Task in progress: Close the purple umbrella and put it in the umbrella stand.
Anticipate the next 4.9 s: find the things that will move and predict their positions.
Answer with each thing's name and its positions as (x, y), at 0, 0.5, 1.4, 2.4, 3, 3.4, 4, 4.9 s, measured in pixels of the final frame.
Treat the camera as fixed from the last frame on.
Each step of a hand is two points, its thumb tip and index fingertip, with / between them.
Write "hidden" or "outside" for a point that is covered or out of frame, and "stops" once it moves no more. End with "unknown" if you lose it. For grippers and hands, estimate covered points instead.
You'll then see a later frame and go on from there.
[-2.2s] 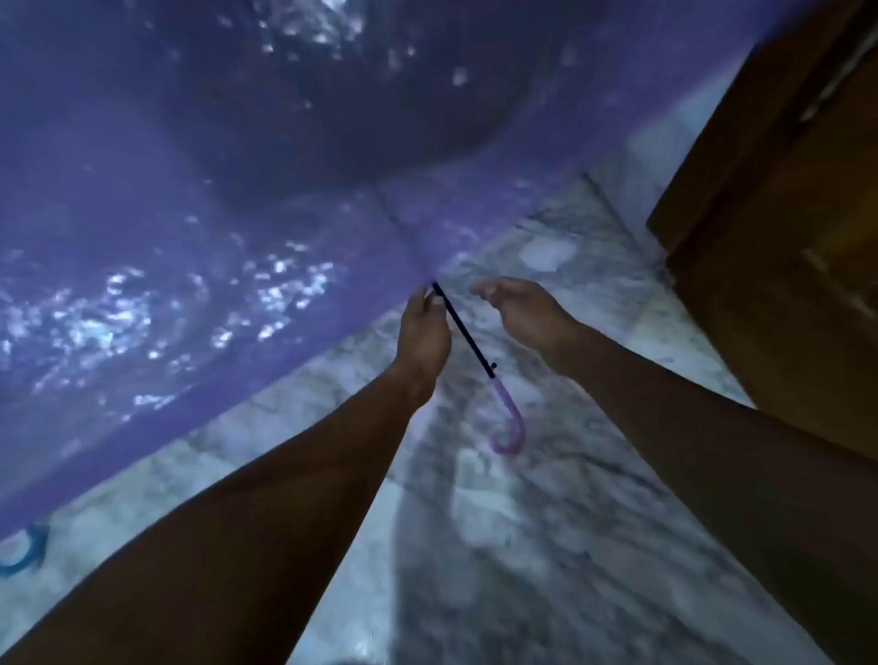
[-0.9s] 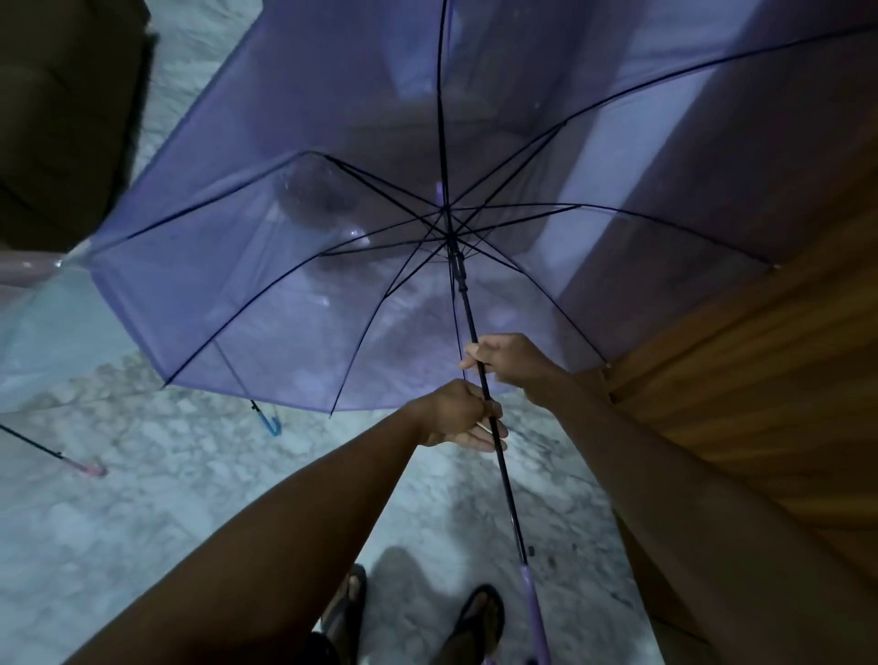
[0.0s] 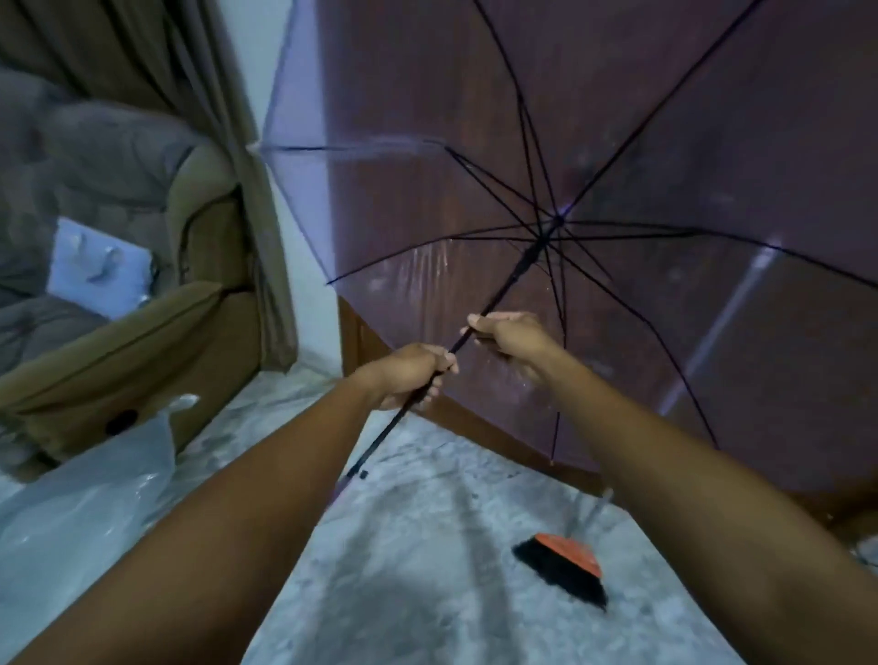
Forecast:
purple umbrella: (535, 247) outside hidden hidden hidden hidden hidden hidden
left hand: (445, 355)/(450, 373) outside/(864, 465) unknown
right hand: (467, 322)/(472, 330) outside unknown

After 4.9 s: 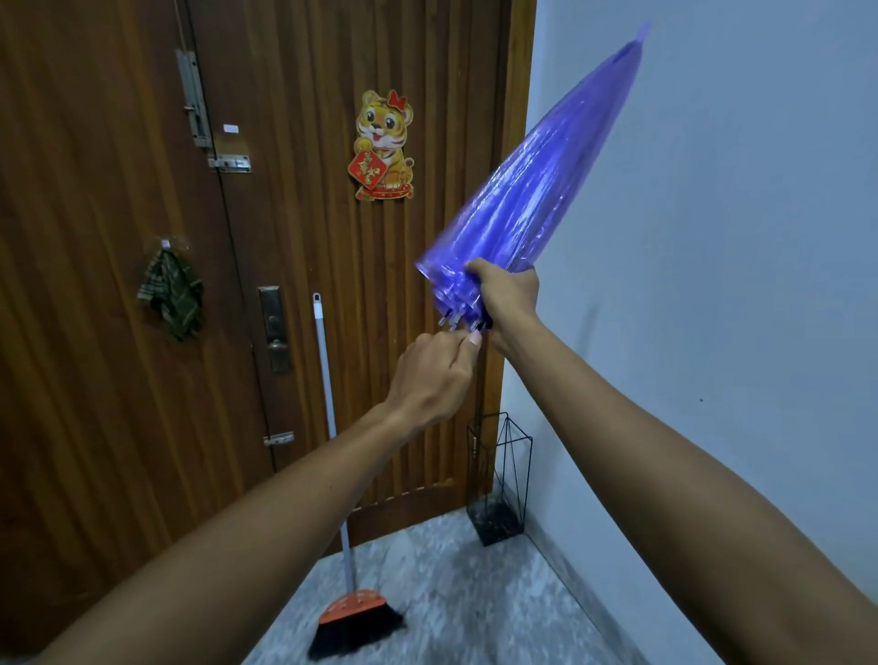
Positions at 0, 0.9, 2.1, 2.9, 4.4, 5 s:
purple umbrella: (528, 199) (423, 294) (376, 364) (441, 363) (391, 383) (381, 395)
left hand: (476, 329)/(461, 370) (418, 310)/(444, 275) (435, 372)/(429, 338) (476, 426)/(431, 332) (426, 351)/(424, 331) (417, 362)/(414, 338)
right hand: (466, 264)/(487, 258) (453, 327)/(446, 316) (460, 374)/(455, 334) (463, 360)/(450, 334) (420, 323)/(429, 332) (437, 323)/(450, 334)

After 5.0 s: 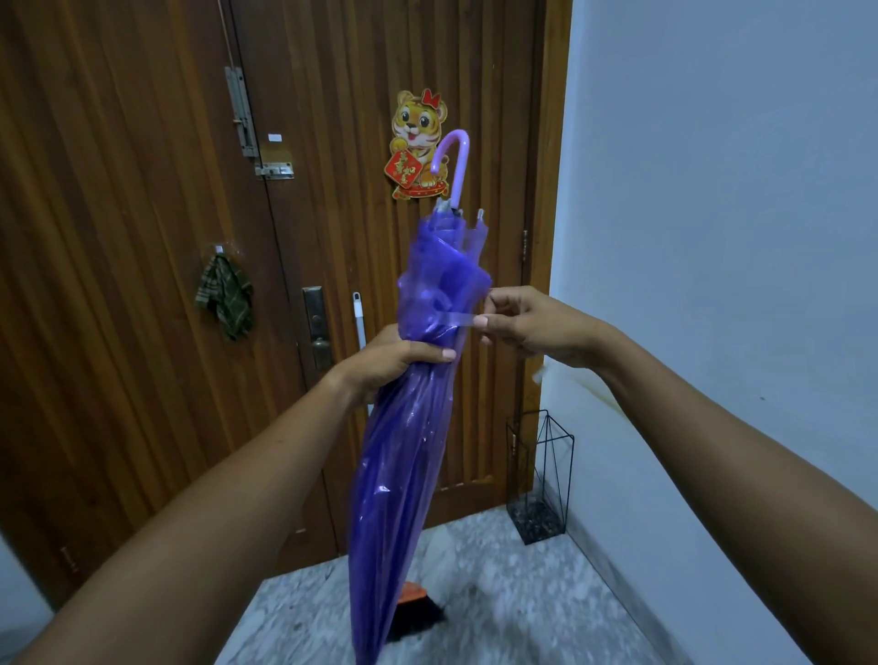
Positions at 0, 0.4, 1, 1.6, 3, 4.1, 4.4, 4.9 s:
purple umbrella: (418, 391) (407, 387) (421, 389) (435, 351) (433, 375) (441, 381) (428, 382) (421, 385)
left hand: (454, 358)/(450, 334) (434, 340)/(438, 335) (459, 342)/(484, 358) (459, 351)/(454, 334) (482, 360)/(468, 326) (461, 340)/(476, 352) (450, 325)/(463, 340) (441, 309)/(475, 347)
right hand: (473, 319)/(486, 330) (466, 312)/(486, 329) (452, 323)/(452, 301) (425, 300)/(455, 274) (433, 318)/(447, 299) (464, 307)/(462, 303) (455, 319)/(466, 331) (460, 315)/(465, 330)

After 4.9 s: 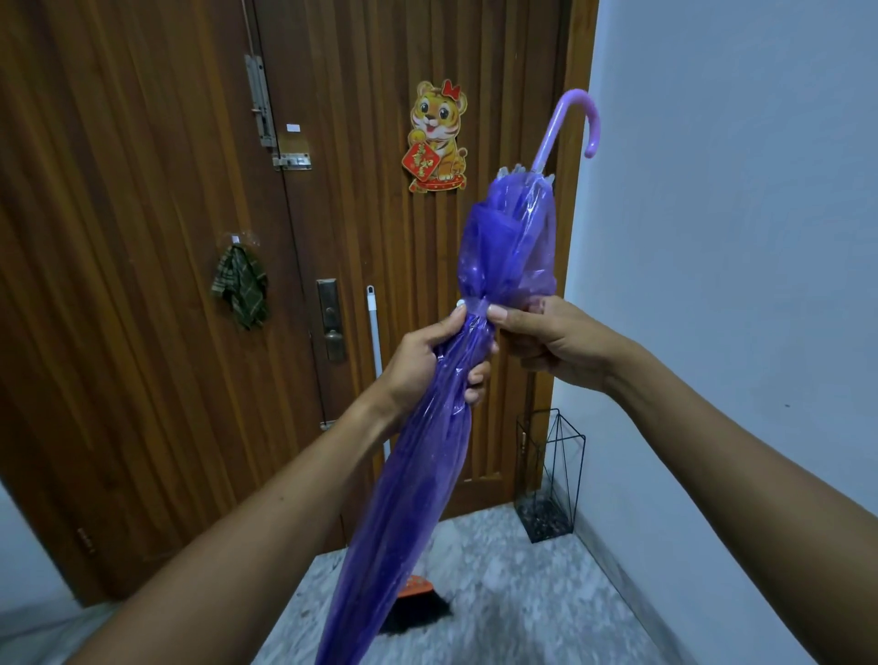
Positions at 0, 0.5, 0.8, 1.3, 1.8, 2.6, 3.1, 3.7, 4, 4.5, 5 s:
purple umbrella: (443, 384) (451, 380) (450, 372) (462, 372) (449, 383) (449, 382) (448, 381) (447, 390) (458, 384) (535, 350) (577, 347)
left hand: (466, 307)/(500, 346) (469, 331)/(479, 333) (457, 307)/(492, 342) (467, 315)/(475, 331) (434, 302)/(443, 308) (446, 303)/(468, 309) (445, 304)/(473, 315) (448, 315)/(475, 327) (456, 311)/(478, 321) (510, 315)/(513, 311) (547, 312)/(545, 309)
right hand: (485, 313)/(489, 329) (467, 314)/(471, 329) (480, 301)/(489, 316) (476, 318)/(495, 318) (467, 305)/(459, 306) (472, 314)/(466, 315) (472, 316)/(472, 317) (465, 329)/(471, 329) (472, 319)/(472, 313) (530, 313)/(527, 308) (558, 323)/(555, 308)

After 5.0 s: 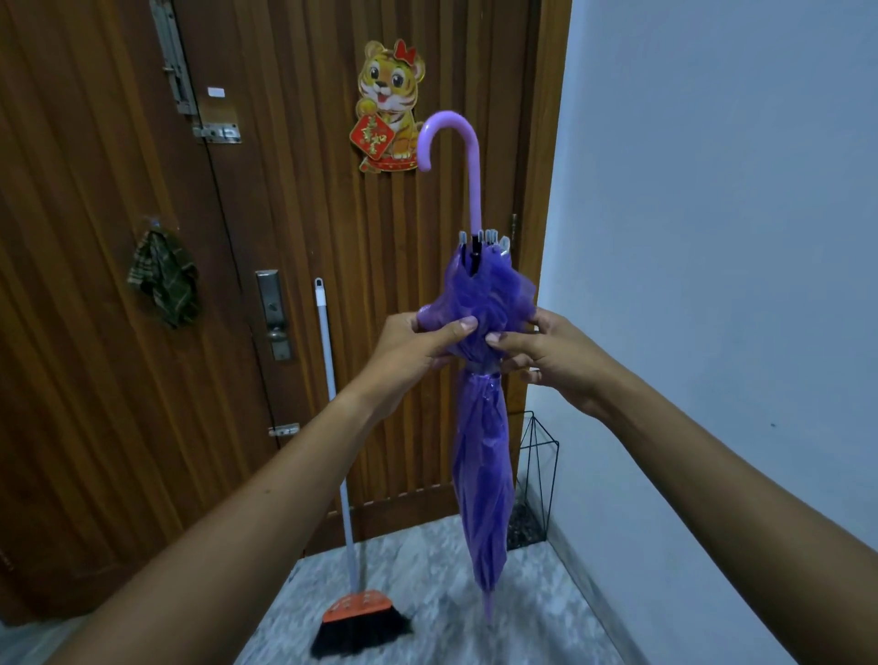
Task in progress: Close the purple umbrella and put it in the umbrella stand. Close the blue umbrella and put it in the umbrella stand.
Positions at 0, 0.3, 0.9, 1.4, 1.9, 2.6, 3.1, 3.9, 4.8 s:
purple umbrella: (481, 384) (486, 344) (510, 320) (530, 353) (524, 411) (528, 436) (526, 418) (508, 455) (508, 455)
left hand: (470, 323)/(472, 318) (487, 303)/(489, 304) (507, 309)/(511, 305) (527, 335)/(528, 338) (522, 387)/(519, 391) (523, 413)/(521, 413) (516, 402)/(513, 403) (246, 504)/(236, 505) outside
right hand: (485, 338)/(486, 316) (491, 313)/(495, 295) (517, 311)/(517, 299) (538, 341)/(537, 333) (530, 393)/(532, 389) (533, 417)/(534, 417) (530, 408)/(538, 405) (296, 474)/(291, 466) outside

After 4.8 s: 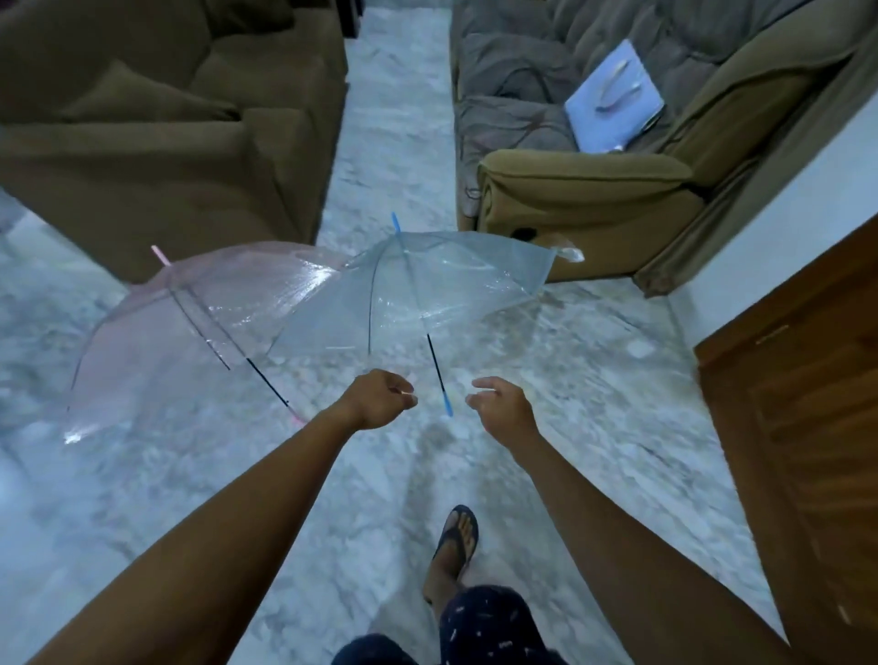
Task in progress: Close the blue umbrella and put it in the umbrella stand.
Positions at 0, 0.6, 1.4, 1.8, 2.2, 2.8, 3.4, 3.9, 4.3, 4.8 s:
clear umbrella with blue handle: (416, 295) (416, 295) (409, 279) (486, 232) (722, 207) hidden hidden hidden hidden hidden
left hand: (418, 399)/(414, 391) (433, 369)/(431, 366) (431, 344)/(436, 351) (494, 316)/(497, 328) (597, 292)/(599, 307) outside unknown
right hand: (467, 397)/(469, 387) (454, 366)/(451, 364) (429, 333)/(425, 333) (488, 301)/(485, 307) (624, 280)/(637, 286) unknown

